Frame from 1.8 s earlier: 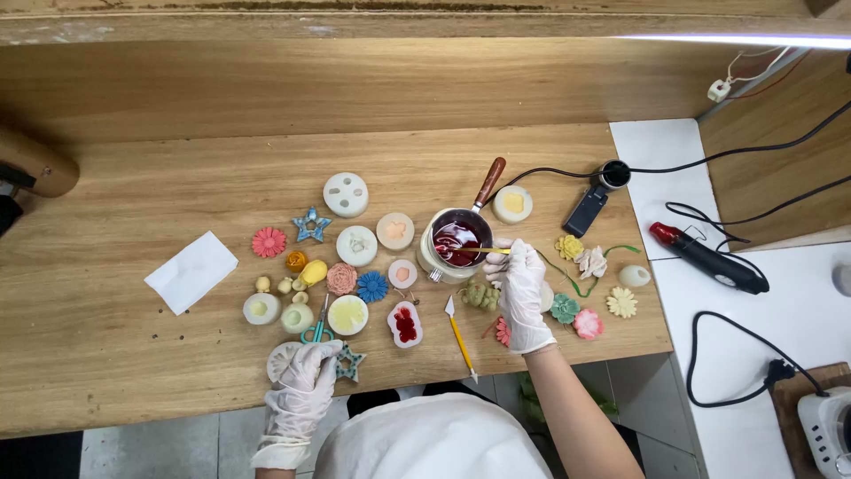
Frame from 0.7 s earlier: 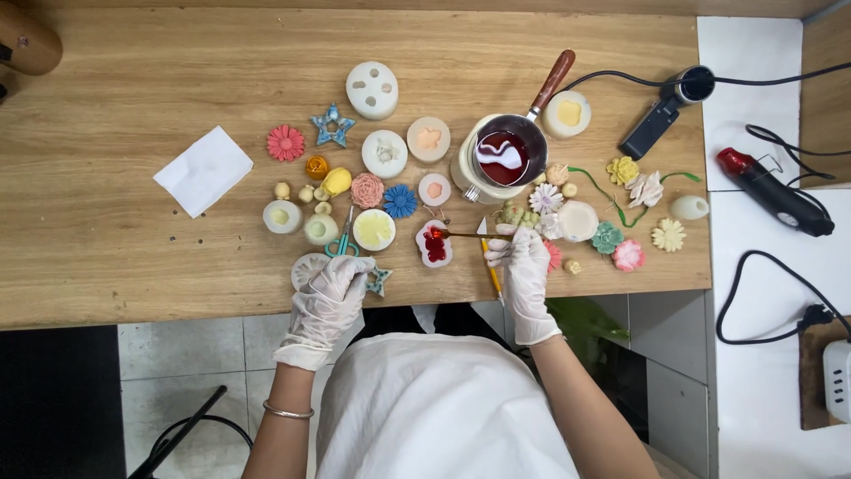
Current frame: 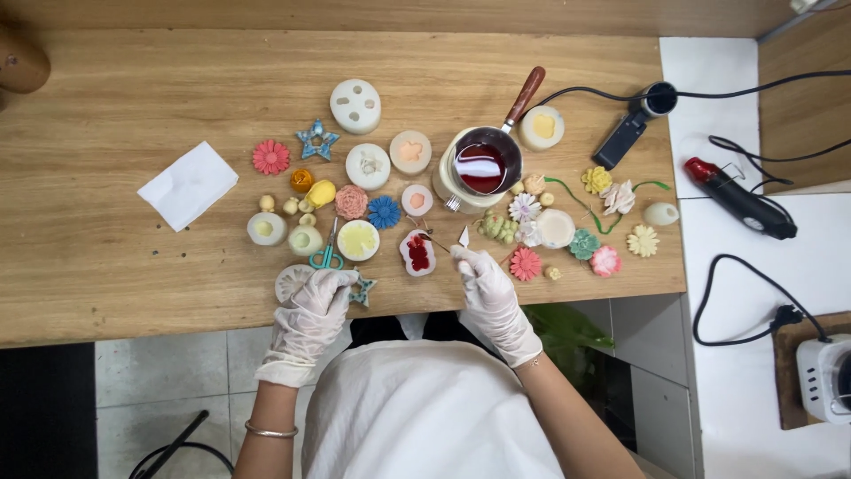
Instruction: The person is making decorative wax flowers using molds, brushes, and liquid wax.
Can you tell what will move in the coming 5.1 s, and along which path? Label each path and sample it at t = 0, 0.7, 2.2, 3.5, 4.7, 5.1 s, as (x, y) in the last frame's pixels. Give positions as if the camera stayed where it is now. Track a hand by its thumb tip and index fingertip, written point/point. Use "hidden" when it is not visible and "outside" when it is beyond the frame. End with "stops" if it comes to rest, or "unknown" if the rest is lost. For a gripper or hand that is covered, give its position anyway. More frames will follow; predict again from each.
small gold spoon: (443, 247) (504, 175) (435, 247) (502, 179) (512, 191) (496, 173)
right hand: (454, 270)/(451, 256) (543, 168)/(523, 170) (453, 262)/(443, 244) (569, 177)/(542, 177) (554, 196)/(533, 190) (536, 167)/(516, 170)

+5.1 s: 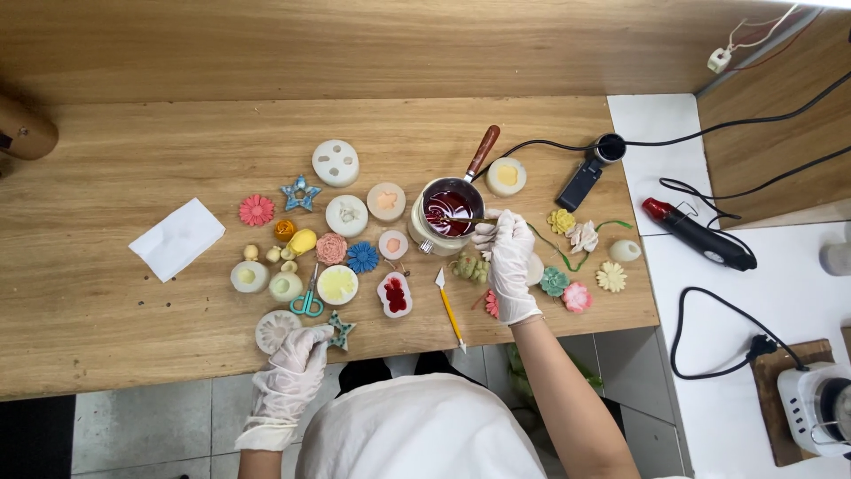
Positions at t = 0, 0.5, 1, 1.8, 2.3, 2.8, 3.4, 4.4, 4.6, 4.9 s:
small gold spoon: (472, 220) (472, 224) (437, 278) (473, 245) (470, 218) (478, 227) (430, 290) (470, 218) (467, 218) (479, 220)
right hand: (508, 212)/(490, 216) (526, 220)/(502, 221) (490, 267)/(471, 271) (524, 246)/(502, 243) (516, 208)/(496, 212) (541, 222)/(515, 223) (459, 286)/(447, 284) (512, 209)/(493, 212) (515, 210)/(495, 213) (537, 213)/(512, 216)

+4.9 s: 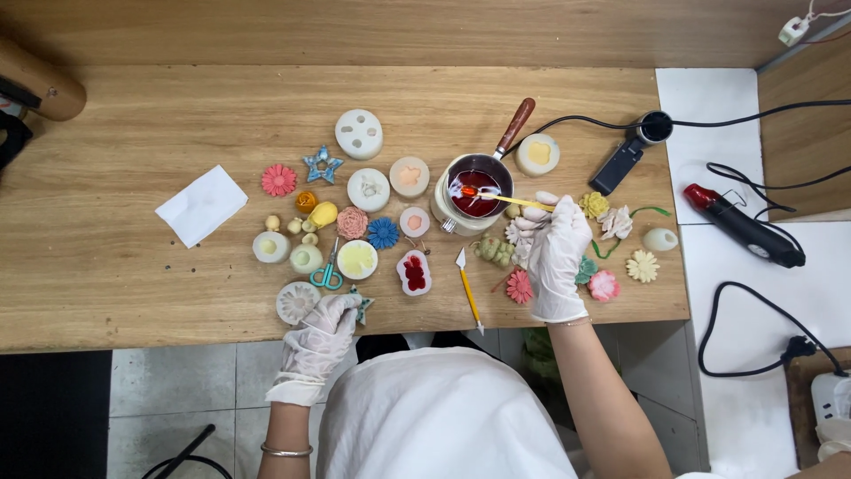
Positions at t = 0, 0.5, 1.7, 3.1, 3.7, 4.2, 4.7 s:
small gold spoon: (508, 200) (455, 260) (432, 286) (482, 236) (481, 227) stops
round white silicone mold with yellow wax flower: (356, 259) (356, 259) (356, 259) (360, 257) (378, 266) (449, 299) (463, 289)
left hand: (354, 313)/(356, 303) (354, 310)/(357, 302) (365, 314)/(379, 294) (378, 283)/(351, 237) (402, 287)/(356, 231) (446, 292)/(443, 260) (470, 260)/(471, 273)
right hand: (571, 197)/(544, 198) (510, 250)/(491, 253) (462, 299)/(455, 289) (525, 275)/(516, 254) (473, 281)/(474, 260) (483, 284)/(474, 275) (497, 283)/(472, 275)

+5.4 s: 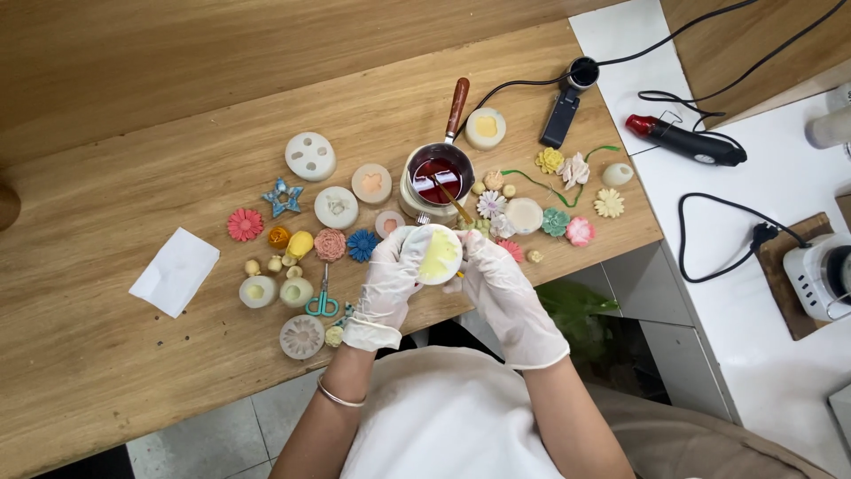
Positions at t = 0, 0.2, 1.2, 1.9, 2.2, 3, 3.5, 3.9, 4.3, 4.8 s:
round white silicone mold with yellow wax flower: (433, 254) (439, 259) (438, 247) (453, 248) (457, 250) (442, 245) (462, 250) (462, 242) (461, 261) (467, 255)
left hand: (424, 236)/(435, 237) (451, 243)/(447, 238) (446, 226)/(436, 218) (462, 223)/(459, 226) (468, 226)/(464, 229) (435, 222)/(434, 223) (453, 232)/(463, 229) (455, 236)/(453, 226) (465, 244)/(469, 244) (454, 235)/(461, 240)
right hand: (471, 234)/(442, 238) (476, 242)/(454, 242) (470, 235)/(455, 235) (486, 236)/(465, 244) (490, 236)/(469, 238) (472, 243)/(457, 243) (497, 239)/(476, 239) (493, 240)/(476, 239) (494, 245)/(474, 257) (512, 248)/(485, 245)

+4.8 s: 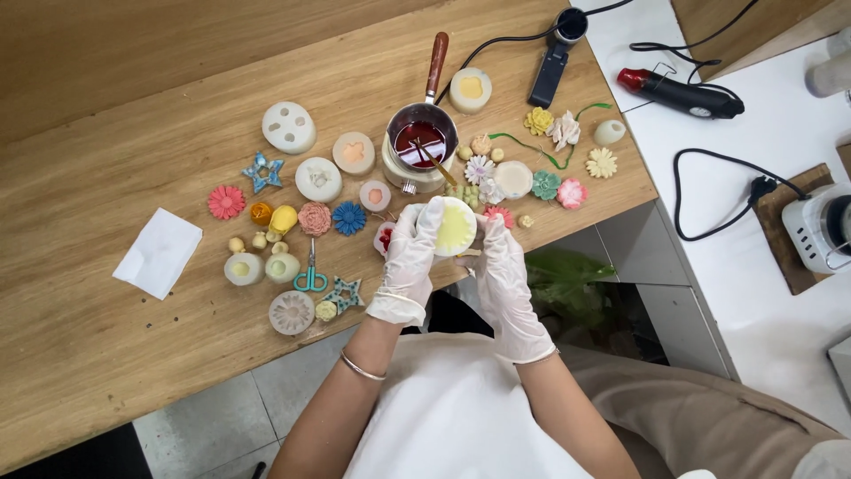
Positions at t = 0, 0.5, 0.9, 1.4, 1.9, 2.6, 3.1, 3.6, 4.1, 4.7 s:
round white silicone mold with yellow wax flower: (448, 226) (467, 227) (485, 222) (523, 225) (542, 211) (553, 211) (562, 212) (556, 219) (552, 222) (544, 226)
left hand: (433, 206)/(442, 211) (473, 208)/(463, 208) (484, 201)/(485, 203) (521, 206)/(514, 202) (533, 195)/(530, 198) (537, 192)/(540, 199) (536, 194)/(549, 197) (535, 195)/(551, 199) (532, 197)/(549, 205) (525, 195)/(542, 205)
right hand: (494, 217)/(467, 215) (501, 222)/(480, 220) (528, 223)/(505, 216) (555, 230)/(535, 233) (583, 222)/(558, 216) (587, 210)/(559, 207) (603, 212)/(567, 200) (594, 220)/(559, 207) (589, 221)/(557, 209) (585, 228)/(549, 209)

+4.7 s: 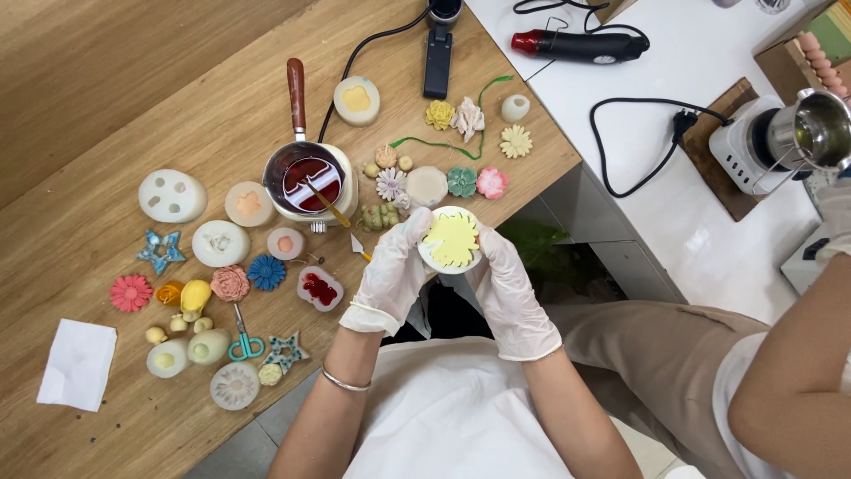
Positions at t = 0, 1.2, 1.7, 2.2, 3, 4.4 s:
round white silicone mold with yellow wax flower: (449, 239) (436, 259) (437, 258) (435, 257) (442, 270) (430, 283)
left hand: (419, 215)/(444, 216) (413, 221)/(427, 225) (413, 221)/(427, 225) (412, 221)/(428, 223) (415, 236)/(430, 227) (411, 244)/(428, 240)
right hand: (487, 236)/(455, 216) (469, 260)/(442, 244) (472, 260)/(442, 241) (471, 257)/(439, 235) (474, 259)/(436, 242) (447, 285)/(428, 261)

